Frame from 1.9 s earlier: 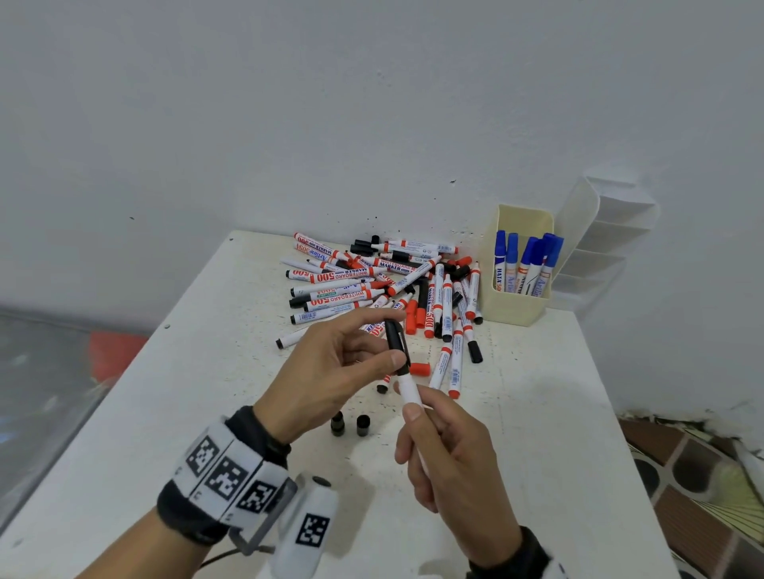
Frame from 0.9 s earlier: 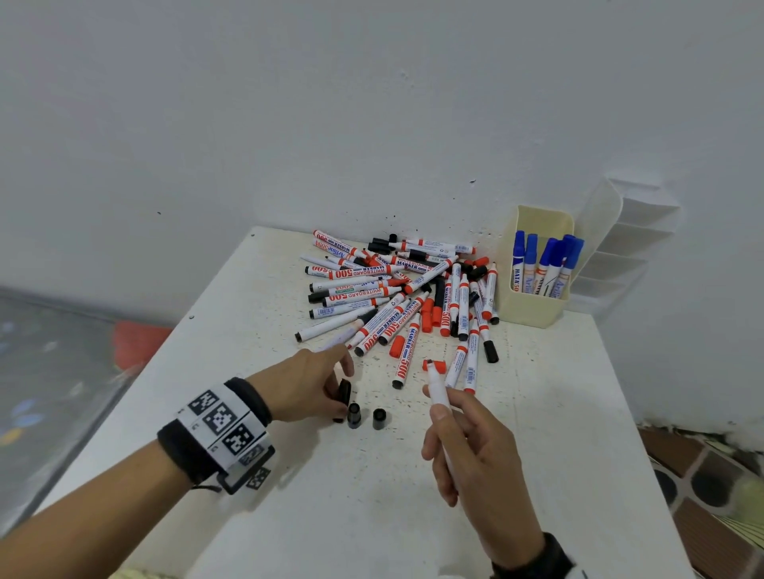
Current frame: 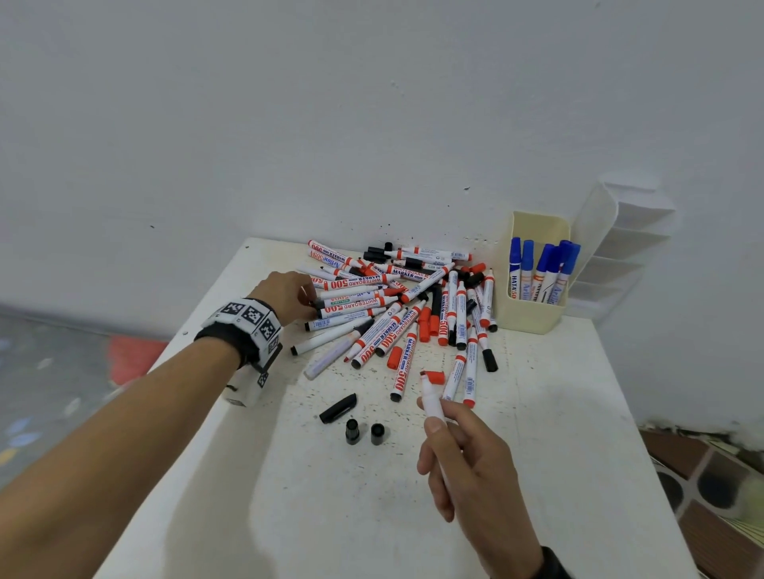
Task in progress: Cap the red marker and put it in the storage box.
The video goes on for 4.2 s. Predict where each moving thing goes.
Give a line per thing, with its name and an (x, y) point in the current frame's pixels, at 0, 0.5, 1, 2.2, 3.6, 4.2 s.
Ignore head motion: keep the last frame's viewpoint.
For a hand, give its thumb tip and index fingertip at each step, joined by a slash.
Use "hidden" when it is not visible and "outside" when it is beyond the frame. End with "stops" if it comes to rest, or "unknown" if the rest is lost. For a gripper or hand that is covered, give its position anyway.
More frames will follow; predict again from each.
white marker with red end: (438, 427) (432, 426) (436, 429) (472, 421) (434, 427) (444, 431)
all-black marker: (322, 303) (322, 290) (342, 300) (321, 307) stops
short black cap: hidden hidden hidden hidden (421, 364) (321, 422)
left hand: (318, 316)/(311, 305) (290, 296)/(295, 290) (325, 310)/(320, 307) (422, 289)/(412, 282) (413, 361)/(437, 341) (328, 433)/(329, 424)
right hand: (428, 420)/(414, 398) (421, 420)/(407, 400) (427, 423)/(413, 401) (465, 415)/(452, 394) (425, 407)/(404, 393) (435, 414)/(416, 404)

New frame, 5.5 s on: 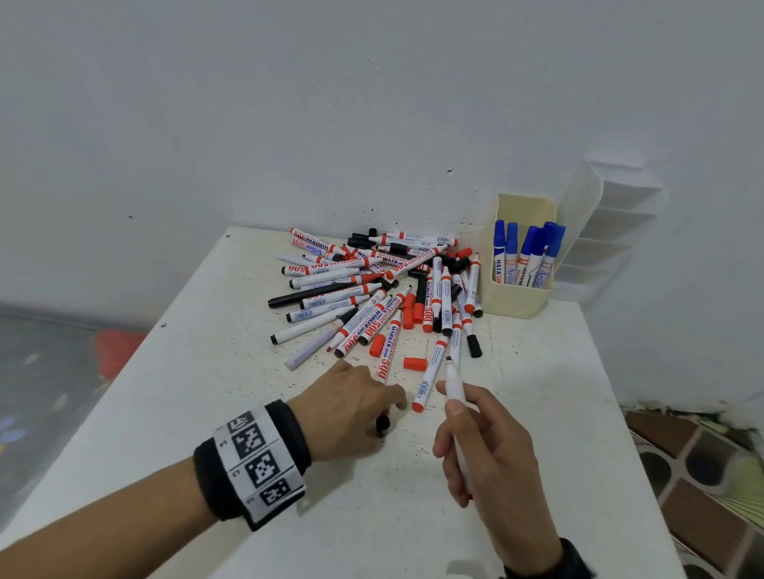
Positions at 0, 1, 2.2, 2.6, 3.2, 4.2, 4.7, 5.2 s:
white marker with red end: (460, 420) (505, 402) (435, 383) (428, 387) (427, 391) (413, 385) (430, 407) (441, 407)
wide black cap: hidden hidden (400, 309) (409, 330) (417, 319) (398, 351) (361, 345) (355, 369)
left hand: (391, 431)/(406, 403) (464, 262)/(454, 254) (399, 309)/(388, 284) (405, 309)/(405, 309) (389, 311)/(404, 294) (393, 344)/(402, 347) (365, 339)/(367, 334) (359, 367)/(365, 356)
right hand: (451, 406)/(431, 387) (497, 392)/(480, 377) (431, 369)/(408, 355) (423, 369)/(399, 379) (421, 348)/(397, 357) (403, 360)/(384, 372) (427, 383)/(411, 365) (438, 381)/(431, 363)

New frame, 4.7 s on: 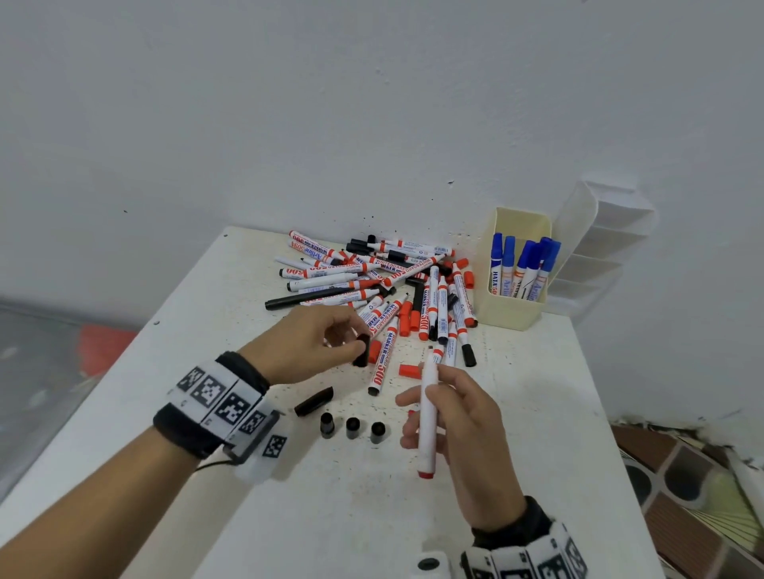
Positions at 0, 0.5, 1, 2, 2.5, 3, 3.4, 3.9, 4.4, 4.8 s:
white marker with red end: (429, 414) (439, 414) (452, 406) (468, 408) (467, 410) (464, 393) (449, 395) (469, 404) (494, 405) (509, 395)
wide black cap: (361, 350) (352, 374) stops
short red cap: hidden hidden hidden (403, 312) (416, 311) (434, 309) (432, 336) (420, 365) (426, 416) (421, 422)
left hand: (365, 344)/(367, 340) (356, 372)/(363, 361) (414, 321)/(409, 303) (409, 315)/(408, 301) (405, 312)/(408, 306) (432, 305)/(437, 294) (428, 332)/(430, 322) (426, 371)/(432, 357) (431, 426)/(433, 416) (456, 338)/(443, 339)
right hand: (426, 390)/(411, 371) (436, 389)/(429, 370) (450, 381)/(444, 362) (461, 383)/(458, 365) (460, 387)/(456, 370) (463, 375)/(457, 347) (445, 370)/(432, 358) (467, 385)/(454, 368) (494, 387)/(483, 366) (508, 378)/(497, 357)

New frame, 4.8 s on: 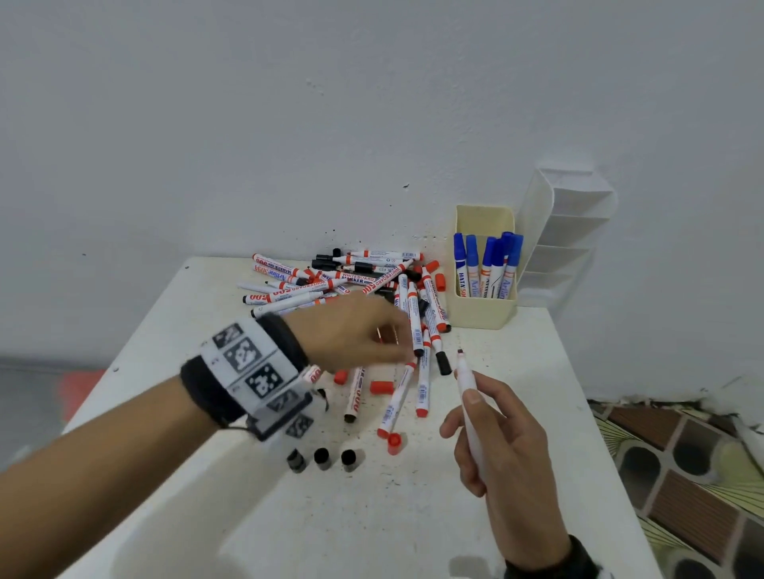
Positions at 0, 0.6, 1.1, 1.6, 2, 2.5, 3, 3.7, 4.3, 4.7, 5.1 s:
white marker with red end: (473, 409) (487, 381) (485, 382) (465, 391) (430, 385) (395, 421) (439, 422) (474, 431) (476, 419) (489, 413) (488, 416)
long red cap: hidden hidden (425, 274) (396, 259) (392, 303) (375, 362) (381, 361) (423, 464) stops
left hand: (415, 353)/(404, 355) (425, 276)/(409, 262) (427, 283)/(422, 262) (390, 274)/(404, 255) (387, 306)/(394, 287) (368, 358)/(387, 349) (377, 364)/(389, 355) (427, 456)/(414, 453) (387, 311)/(397, 299) (396, 318)/(393, 318) (414, 327)/(414, 313)
right hand: (469, 391)/(458, 369) (484, 363)/(473, 348) (481, 366)/(471, 351) (462, 371)/(452, 354) (428, 376)/(419, 345) (390, 400)/(370, 386) (436, 404)/(417, 388) (476, 394)/(462, 383) (477, 385)/(465, 372) (488, 380)/(478, 369) (484, 382)/(476, 368)

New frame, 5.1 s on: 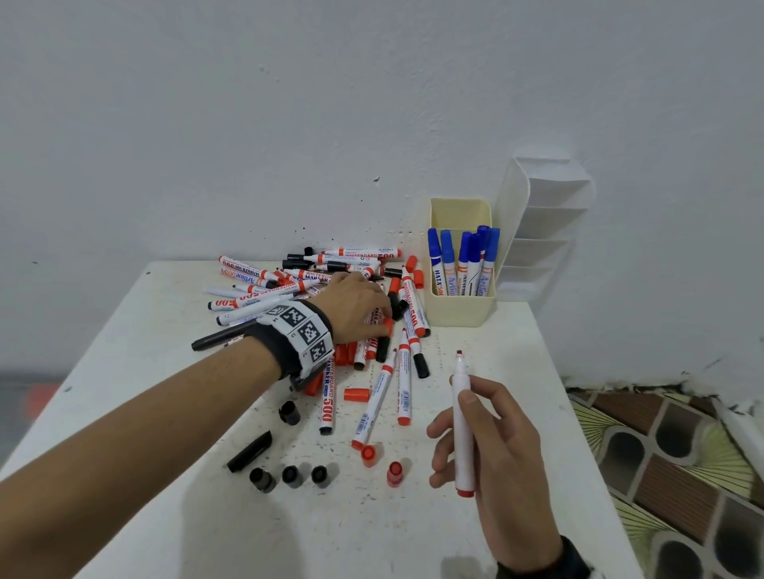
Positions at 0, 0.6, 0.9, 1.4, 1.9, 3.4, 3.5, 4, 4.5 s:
white marker with red end: (463, 426) (458, 425) (459, 426) (460, 425) (425, 405) (438, 432) (437, 424) (433, 406) (431, 403)
red cap: hidden hidden hidden (384, 274) (399, 299) hidden (357, 479) stops
left hand: (390, 328)/(390, 313) (388, 311)/(395, 301) (386, 294)/(404, 276) (392, 277)/(389, 271) (396, 301)/(391, 291) (372, 480)/(372, 439) (357, 402)/(352, 384) (292, 309)/(309, 298) (290, 273)/(303, 254)
right hand: (457, 391)/(450, 374) (452, 393)/(445, 377) (452, 390)/(445, 376) (454, 393)/(446, 379) (421, 379)/(411, 359) (433, 403)/(421, 382) (433, 397)/(420, 377) (427, 380)/(416, 367) (425, 375)/(413, 361)

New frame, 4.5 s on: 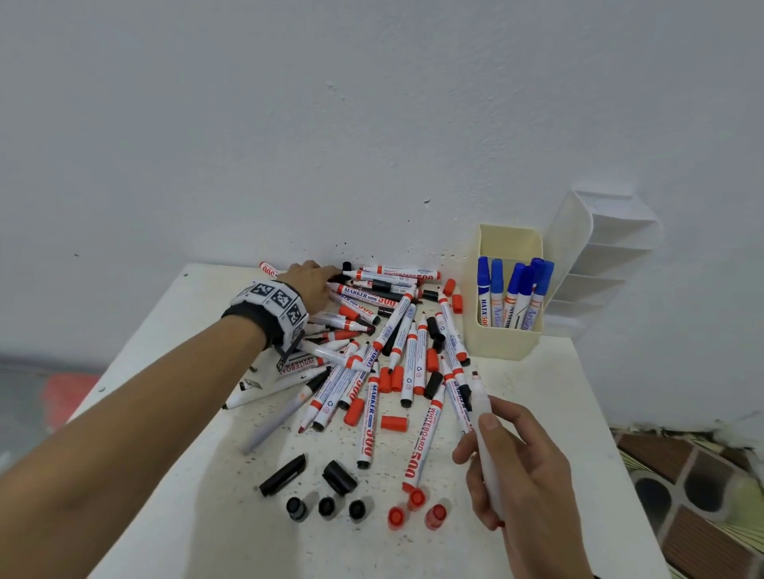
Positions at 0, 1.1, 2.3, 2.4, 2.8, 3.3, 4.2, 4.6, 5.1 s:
white marker with red end: (488, 448) (474, 447) (409, 451) (402, 461) (380, 500) (434, 498) (455, 481) (457, 473) (455, 468)
red cap: hidden (315, 302) (365, 356) (365, 384) (341, 428) (303, 449) (328, 458) stops
red cap: hidden hidden hidden hidden hidden hidden (335, 336) (335, 336) (351, 329)
left hand: (328, 287)/(341, 269) (322, 299)/(321, 291) (363, 352)/(370, 326) (367, 378)/(368, 354) (337, 407)/(341, 390) (317, 448)/(320, 432) (323, 322)/(335, 311) (350, 311)/(340, 310) (362, 315)/(356, 308)
right hand: (483, 417)/(468, 400) (467, 417)/(453, 401) (404, 424)/(387, 410) (393, 430)/(376, 415) (372, 463)/(354, 446) (425, 463)/(411, 443) (447, 444)/(434, 421) stops

